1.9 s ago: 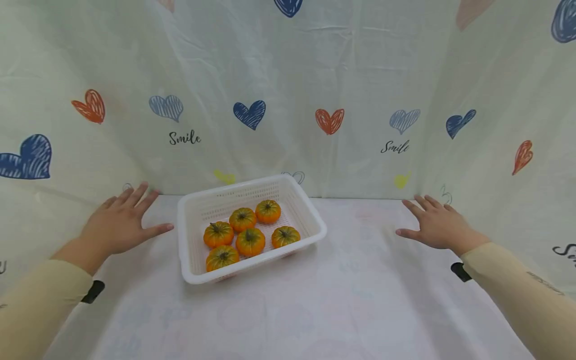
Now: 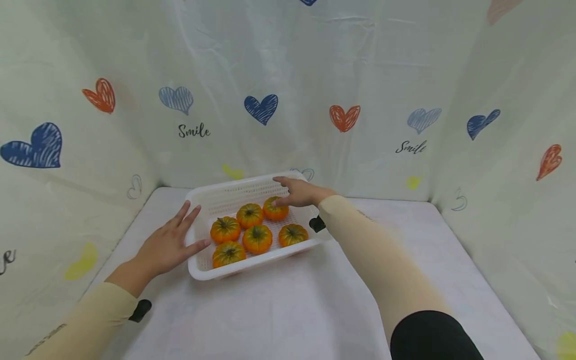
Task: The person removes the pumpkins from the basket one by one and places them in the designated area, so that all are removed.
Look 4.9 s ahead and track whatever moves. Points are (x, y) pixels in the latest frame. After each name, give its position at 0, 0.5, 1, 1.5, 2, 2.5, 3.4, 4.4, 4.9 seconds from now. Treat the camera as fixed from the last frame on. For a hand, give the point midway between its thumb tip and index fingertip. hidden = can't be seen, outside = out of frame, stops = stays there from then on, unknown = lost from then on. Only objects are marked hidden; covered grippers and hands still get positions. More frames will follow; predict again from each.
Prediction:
small orange pumpkin: (275, 209) (275, 209) (274, 211) (274, 213) (277, 202) (322, 186) (355, 225) stops
right hand: (270, 192) (268, 202) (268, 211) (267, 211) (270, 201) (317, 185) (352, 222) stops

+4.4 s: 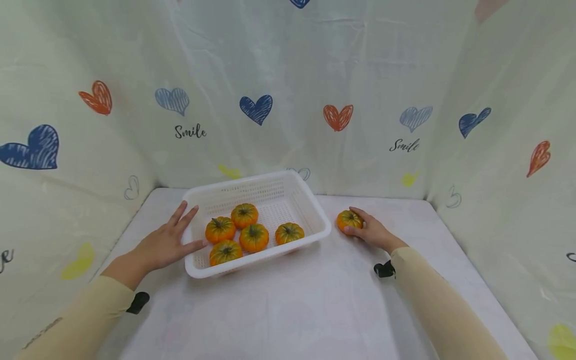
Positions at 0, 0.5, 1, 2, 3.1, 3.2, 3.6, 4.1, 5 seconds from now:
small orange pumpkin: (289, 234) (289, 234) (289, 234) (289, 234) (280, 234) (278, 234) (272, 227) (276, 229) (270, 222)
right hand: (345, 219) (348, 218) (360, 203) (276, 212) (266, 226) (264, 224) (263, 219) (269, 225) (266, 221)

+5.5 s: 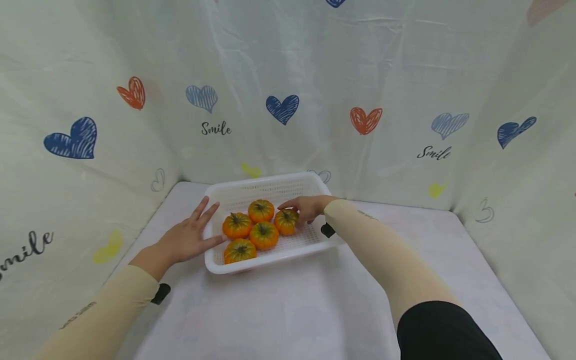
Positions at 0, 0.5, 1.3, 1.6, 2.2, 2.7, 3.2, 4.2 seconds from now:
small orange pumpkin: (287, 222) (291, 217) (296, 198) (299, 196) (321, 188) (352, 191) (387, 200) (404, 227)
right hand: (283, 221) (286, 216) (291, 198) (294, 195) (316, 187) (349, 190) (386, 199) (404, 223)

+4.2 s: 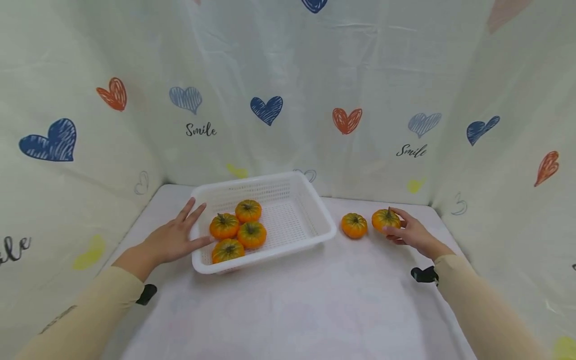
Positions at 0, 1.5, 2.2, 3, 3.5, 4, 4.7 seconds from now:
right hand: (386, 219) (378, 225) (378, 224) (378, 225) (380, 227) (394, 224) (303, 173)

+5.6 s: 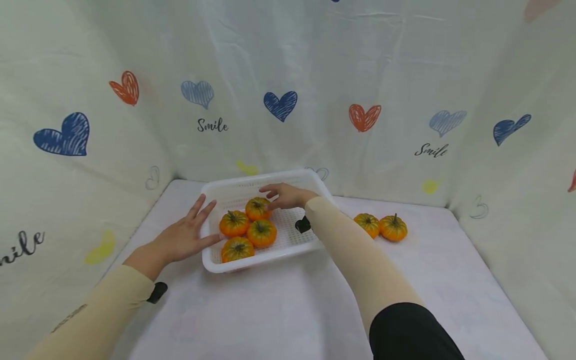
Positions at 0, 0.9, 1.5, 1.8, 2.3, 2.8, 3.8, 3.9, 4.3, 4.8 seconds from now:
small orange pumpkin: (258, 209) (259, 212) (260, 212) (261, 210) (265, 209) (274, 202) (295, 189) (302, 188) (314, 187) (321, 191)
right hand: (257, 201) (255, 209) (254, 210) (256, 209) (259, 207) (269, 200) (293, 186) (298, 185) (310, 184) (318, 188)

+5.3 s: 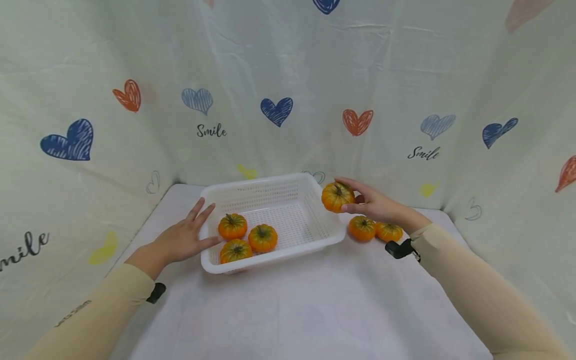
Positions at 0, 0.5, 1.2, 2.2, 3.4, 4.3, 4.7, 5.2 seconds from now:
small orange pumpkin: (337, 197) (356, 207) (379, 211) (420, 223) (417, 232) stops
right hand: (336, 195) (355, 206) (380, 208) (421, 222) (418, 230) stops

